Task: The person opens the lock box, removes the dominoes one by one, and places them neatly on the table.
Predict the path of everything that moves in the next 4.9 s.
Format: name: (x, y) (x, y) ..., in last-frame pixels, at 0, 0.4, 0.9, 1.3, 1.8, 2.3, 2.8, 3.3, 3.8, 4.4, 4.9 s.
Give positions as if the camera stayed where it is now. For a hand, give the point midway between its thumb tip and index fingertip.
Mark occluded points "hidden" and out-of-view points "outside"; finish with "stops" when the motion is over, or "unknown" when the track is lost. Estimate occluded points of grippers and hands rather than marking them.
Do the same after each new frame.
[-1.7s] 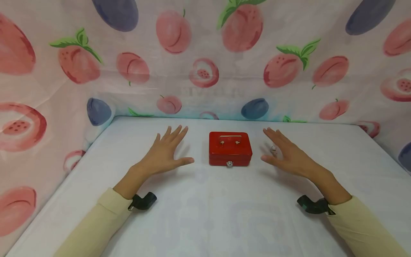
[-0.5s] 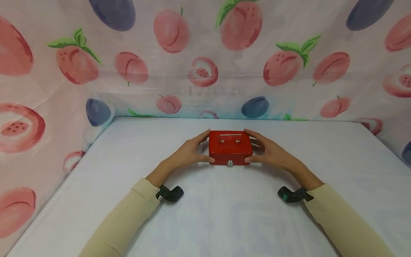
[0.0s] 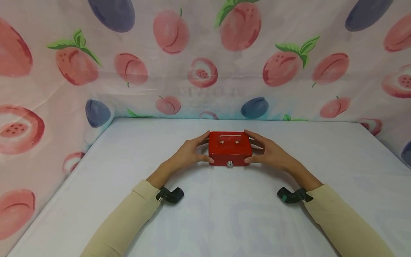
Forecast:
red metal lock box: (230, 148) (230, 149) (231, 149) (231, 149) (231, 149) (230, 151) (229, 152) (228, 155) (229, 157) (229, 160) (229, 161)
left hand: (213, 145) (213, 145) (213, 145) (214, 145) (214, 145) (213, 146) (212, 148) (210, 151) (210, 154) (210, 156) (210, 158)
right hand: (245, 146) (245, 146) (246, 145) (246, 145) (247, 146) (246, 147) (246, 149) (245, 152) (245, 154) (245, 156) (245, 158)

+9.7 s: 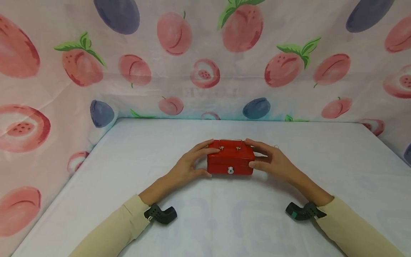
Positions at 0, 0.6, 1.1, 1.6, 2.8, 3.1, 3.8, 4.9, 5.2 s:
red metal lock box: (231, 157) (231, 155) (231, 154) (231, 153) (232, 150) stops
left hand: (217, 162) (217, 159) (218, 159) (217, 157) (216, 150) stops
right hand: (248, 153) (246, 160) (246, 161) (246, 157) (250, 152) (249, 150) (249, 148) (267, 126) (273, 130)

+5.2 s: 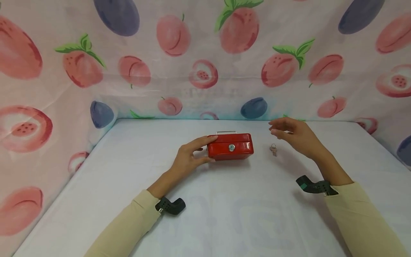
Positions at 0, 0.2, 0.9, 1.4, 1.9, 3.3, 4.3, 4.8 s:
small silver keys on a ring: (274, 149) (274, 149) (274, 150) (274, 150) (276, 149) (267, 138) (258, 137) (251, 139)
right hand: (270, 129) (273, 135) (275, 148) (276, 149) (278, 151) (265, 135) (259, 136) (254, 138)

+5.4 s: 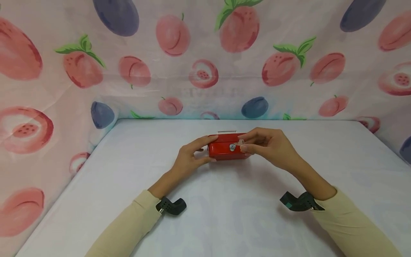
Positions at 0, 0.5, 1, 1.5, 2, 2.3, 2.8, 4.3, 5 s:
right hand: (242, 144) (237, 145) (238, 145) (236, 147) stops

